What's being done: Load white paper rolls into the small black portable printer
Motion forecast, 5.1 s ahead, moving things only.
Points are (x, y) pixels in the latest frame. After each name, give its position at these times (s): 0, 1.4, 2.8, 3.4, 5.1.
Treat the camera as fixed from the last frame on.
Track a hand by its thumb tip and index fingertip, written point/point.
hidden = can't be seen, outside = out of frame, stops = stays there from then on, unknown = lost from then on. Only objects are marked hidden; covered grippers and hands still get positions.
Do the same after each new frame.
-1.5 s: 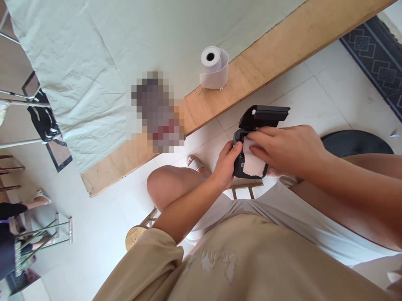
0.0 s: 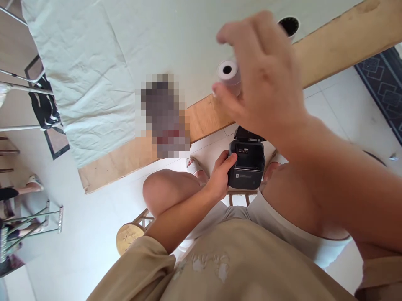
small black portable printer: (246, 162) (250, 156) (253, 176) (253, 173) (253, 158)
white paper roll with narrow core: (229, 77) (252, 166) (254, 186) (254, 188) hidden
left hand: (241, 150)/(237, 157) (249, 162)/(241, 157) (265, 170)/(250, 154) (251, 162)/(247, 160) (248, 145)/(242, 156)
right hand: (224, 84)/(225, 44) (252, 176)/(252, 178) (213, 121)/(194, 115) (289, 124)/(261, 118) unknown

